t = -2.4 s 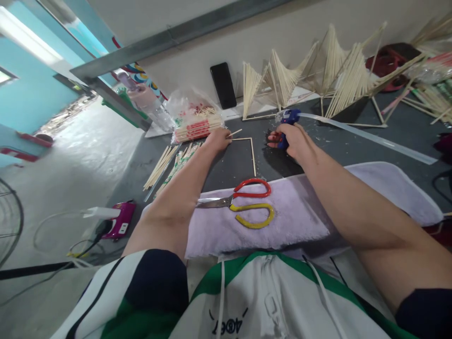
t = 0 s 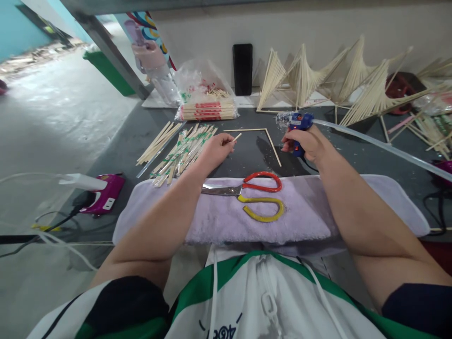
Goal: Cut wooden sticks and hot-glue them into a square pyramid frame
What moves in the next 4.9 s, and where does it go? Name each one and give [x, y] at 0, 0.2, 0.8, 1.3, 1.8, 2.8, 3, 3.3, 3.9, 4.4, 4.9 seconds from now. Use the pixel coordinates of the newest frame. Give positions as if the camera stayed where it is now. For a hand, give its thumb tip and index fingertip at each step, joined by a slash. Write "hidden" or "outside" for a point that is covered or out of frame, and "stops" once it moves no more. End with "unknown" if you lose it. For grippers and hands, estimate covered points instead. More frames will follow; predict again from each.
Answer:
blue hot glue gun: [297, 123] [293, 126] [296, 125] [310, 120] [311, 119] [310, 120] [309, 119] [307, 117] [279, 135] [278, 141] [281, 141]
thin wooden stick: [233, 140] [236, 144] [231, 144] [240, 128] [244, 125] [244, 123] [242, 123] [242, 121] [235, 136] [233, 142] [231, 141]
left hand: [235, 144]/[236, 147] [237, 146]/[237, 150] [234, 147]/[233, 151] [239, 132]/[239, 132] [241, 127]/[241, 129] [240, 127]/[242, 127] [238, 126]/[240, 128] [238, 125]/[239, 126] [242, 136]/[243, 137] [241, 140]/[243, 143] [237, 136]/[240, 139]
right hand: [280, 138]/[285, 136] [279, 141]/[282, 139] [281, 138]/[284, 136] [294, 128]/[298, 126] [295, 128]/[298, 126] [294, 128]/[296, 127] [293, 128]/[295, 128] [291, 129]/[293, 129] [271, 147]/[271, 144] [267, 154]/[267, 152] [266, 151]/[269, 152]

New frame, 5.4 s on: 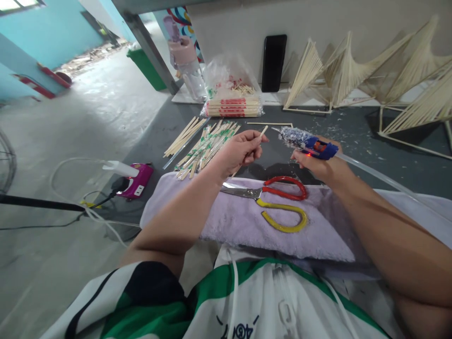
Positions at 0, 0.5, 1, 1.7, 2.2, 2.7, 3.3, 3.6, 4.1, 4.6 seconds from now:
blue hot glue gun: [312, 145] [310, 145] [311, 145] [309, 146] [311, 145] [316, 141] [330, 126] [322, 132] stops
thin wooden stick: [256, 141] [258, 142] [259, 142] [259, 144] [259, 142] [261, 143] [269, 152] [288, 158] [285, 162] [283, 161]
left hand: [263, 137]/[265, 142] [266, 141]/[268, 144] [266, 141]/[268, 144] [266, 142]/[268, 146] [266, 140]/[267, 144] [269, 142]/[269, 148] [275, 153]/[274, 154] [288, 159]/[287, 162] [286, 163]/[286, 166] [283, 161]/[287, 162]
right hand: [294, 153]/[295, 155] [292, 155]/[295, 156] [294, 154]/[304, 159] [294, 155]/[307, 160] [296, 155]/[307, 159] [299, 150]/[309, 155] [313, 143]/[319, 143] [301, 148]/[308, 147] [300, 146]/[303, 144] [300, 146]/[301, 144]

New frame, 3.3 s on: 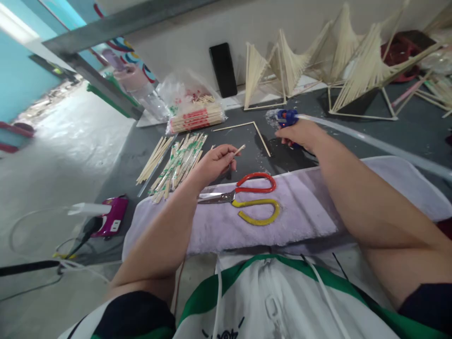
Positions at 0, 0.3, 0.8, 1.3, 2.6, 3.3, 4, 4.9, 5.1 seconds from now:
blue hot glue gun: [284, 118] [278, 125] stops
thin wooden stick: [234, 155] [254, 156] [256, 160] stops
left hand: [239, 155]/[240, 156] [254, 157]/[255, 160] [256, 161]/[257, 163] [253, 160]/[259, 159] stops
right hand: [275, 136]/[280, 135] [265, 143]/[271, 141] [264, 142]/[266, 139] [265, 141]/[265, 139] [263, 142]/[264, 140] [264, 141]/[263, 138] [262, 143]/[264, 141] stops

